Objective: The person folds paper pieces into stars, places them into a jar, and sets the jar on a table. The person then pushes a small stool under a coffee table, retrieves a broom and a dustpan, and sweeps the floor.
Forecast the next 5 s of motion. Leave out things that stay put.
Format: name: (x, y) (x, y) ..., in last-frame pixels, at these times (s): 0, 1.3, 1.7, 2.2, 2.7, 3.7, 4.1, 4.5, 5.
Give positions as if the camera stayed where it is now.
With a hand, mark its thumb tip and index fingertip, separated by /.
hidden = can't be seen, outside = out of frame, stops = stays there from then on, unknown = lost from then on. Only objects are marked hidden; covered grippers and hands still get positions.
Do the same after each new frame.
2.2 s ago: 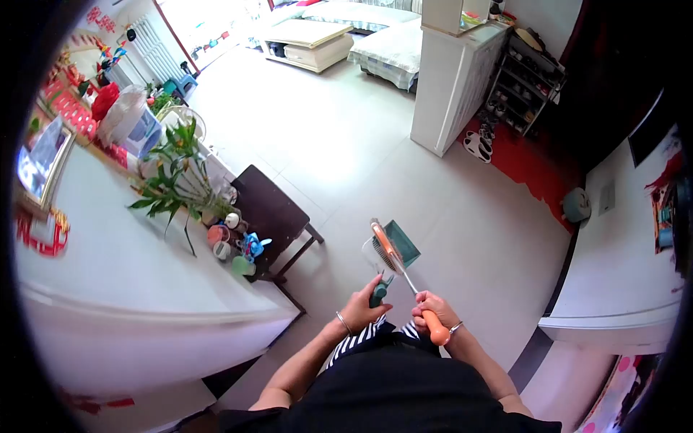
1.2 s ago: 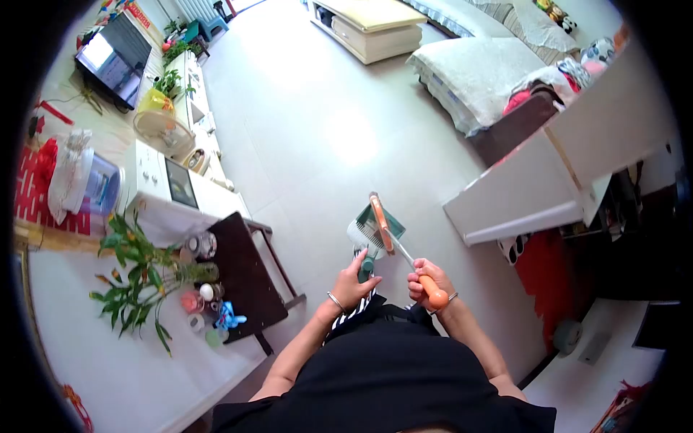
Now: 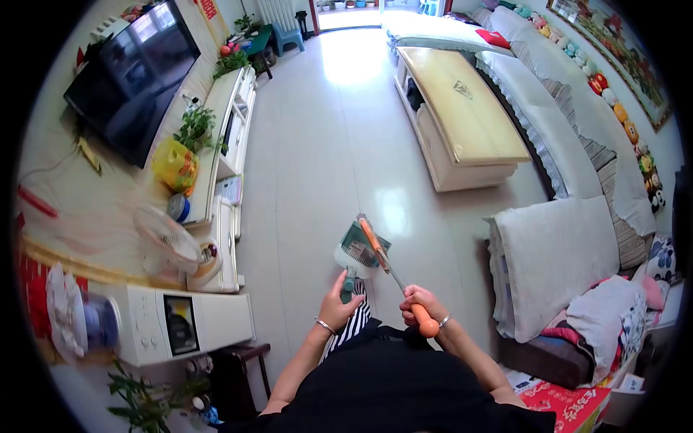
orange broom with metal handle: (390, 268) (375, 36) (374, 20) (369, 3) outside (377, 3) (373, 8) (369, 1) (375, 4)
green and white long-handled dustpan: (361, 249) (355, 34) (359, 17) (361, 2) outside outside stops
left hand: (363, 298)/(347, 273) (357, 40)/(350, 38) (358, 22)/(352, 22) (362, 5)/(356, 5) outside stops
right hand: (407, 300)/(406, 295) (386, 40)/(389, 41) (383, 22)/(385, 24) (376, 5)/(378, 7) outside (378, 5)/(379, 6) (375, 9)/(377, 11) outside/(378, 1) (380, 4)/(380, 7)

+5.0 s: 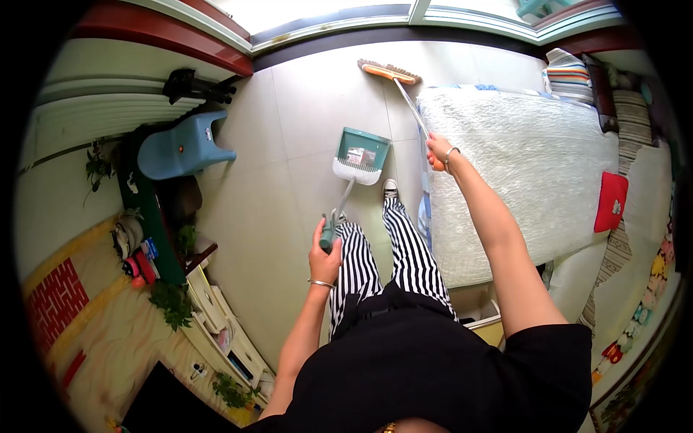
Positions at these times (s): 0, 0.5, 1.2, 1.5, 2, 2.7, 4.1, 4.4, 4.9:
orange broom with metal handle: (409, 103) (390, 226) (374, 104) (371, 190) (356, 225) (336, 205) (277, 267) (267, 288) (224, 242)
green and white long-handled dustpan: (361, 157) (332, 200) (318, 196) (308, 213) (282, 246) (273, 240) (222, 283) (220, 307) (212, 300)
left hand: (340, 240)/(324, 219) (331, 249)/(317, 230) (309, 269)/(294, 254) (301, 267)/(288, 253) (279, 290)/(265, 275) (267, 291)/(255, 279) (224, 302)/(215, 292) (227, 329)/(218, 320) (220, 332)/(212, 323)
right hand: (426, 144)/(425, 136) (416, 283)/(416, 268) (400, 141)/(395, 133) (409, 239)/(407, 225) (398, 278)/(403, 256) (373, 241)/(370, 230) (308, 294)/(306, 283) (299, 317)/(301, 303) (246, 259)/(243, 256)

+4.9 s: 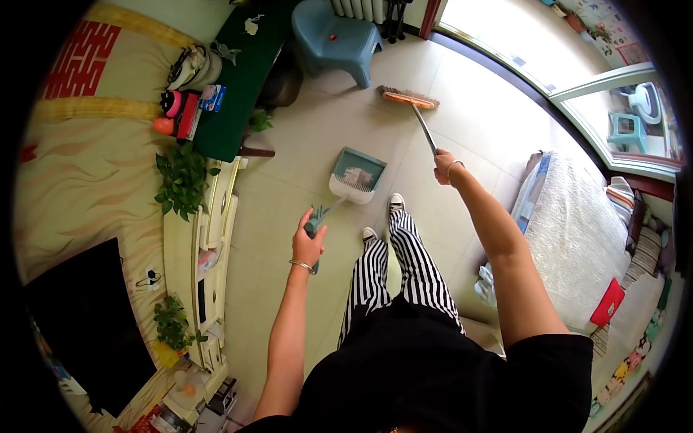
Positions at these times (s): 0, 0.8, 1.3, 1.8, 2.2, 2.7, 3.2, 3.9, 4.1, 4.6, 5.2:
orange broom with metal handle: (423, 127) (380, 200) (368, 146) (348, 249) (319, 175) (306, 215) (325, 311) (378, 236) (369, 274) (351, 341) (451, 297)
green and white long-handled dustpan: (356, 176) (311, 212) (309, 199) (285, 243) (269, 241) (263, 261) (272, 321) (311, 319) (310, 328) (307, 359) (355, 352)
left hand: (324, 228)/(313, 211) (284, 250)/(275, 232) (282, 248)/(273, 232) (276, 263)/(266, 248) (253, 293)/(243, 280) (254, 311)/(245, 300) (263, 350)/(255, 336) (297, 366)/(288, 354) (301, 368)/(291, 356) (294, 382)/(286, 371) (331, 390)/(322, 378)
right hand: (438, 161)/(431, 157) (413, 243)/(414, 230) (386, 187)/(381, 186) (379, 289)/(381, 277) (352, 204)/(347, 204) (336, 249)/(336, 246) (349, 338)/(351, 327) (389, 266)/(386, 263) (383, 306)/(382, 306) (362, 364)/(364, 356) (448, 315)/(449, 313)

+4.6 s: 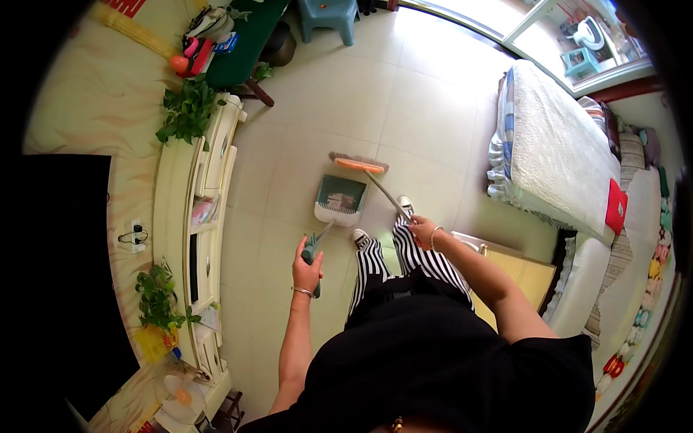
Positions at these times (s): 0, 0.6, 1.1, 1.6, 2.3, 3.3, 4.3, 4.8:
orange broom with metal handle: (387, 193) (472, 130) (449, 180) (437, 238) (510, 174) (518, 267) (516, 253) (430, 276)
green and white long-handled dustpan: (339, 201) (400, 175) (419, 208) (415, 244) (472, 203) (467, 255) (484, 253) (387, 297)
left hand: (321, 255)/(307, 239) (380, 248)/(363, 231) (390, 266)/(375, 251) (385, 293)/(372, 275) (444, 262)/(435, 245) (437, 297)/(435, 276) (452, 302)/(449, 282) (370, 342)/(362, 325)
right hand: (408, 226)/(406, 218) (478, 153)/(477, 153) (454, 219)/(453, 208) (445, 272)/(444, 260) (506, 198)/(505, 195) (516, 296)/(514, 288) (504, 270)/(503, 269) (424, 306)/(423, 300)

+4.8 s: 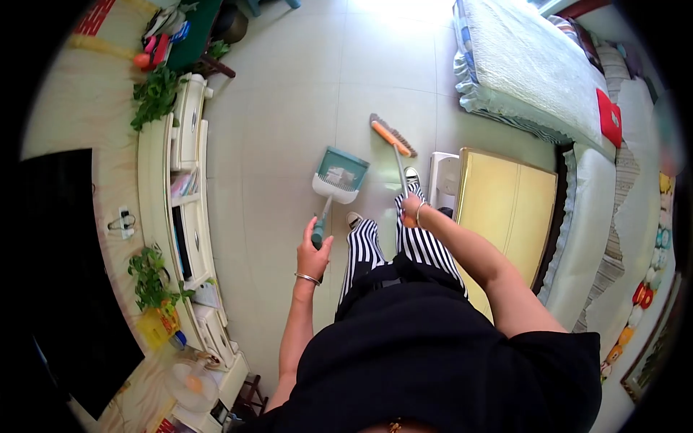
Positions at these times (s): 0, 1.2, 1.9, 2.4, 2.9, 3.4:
orange broom with metal handle: (401, 168) (371, 141) (365, 174) (340, 84) (323, 170) (336, 243)
green and white long-handled dustpan: (339, 176) (327, 224) (300, 255) (288, 214) (291, 244) (287, 287)
left hand: (331, 239)/(317, 218) (334, 281)/(318, 273) (315, 304)/(297, 295) (307, 297)/(290, 291) (305, 309)/(290, 303) (300, 331)/(286, 324)
right hand: (402, 205)/(401, 200) (392, 175)/(394, 175) (395, 195)/(396, 179) (347, 102)/(348, 103) (365, 207)/(356, 196) (375, 270)/(372, 250)

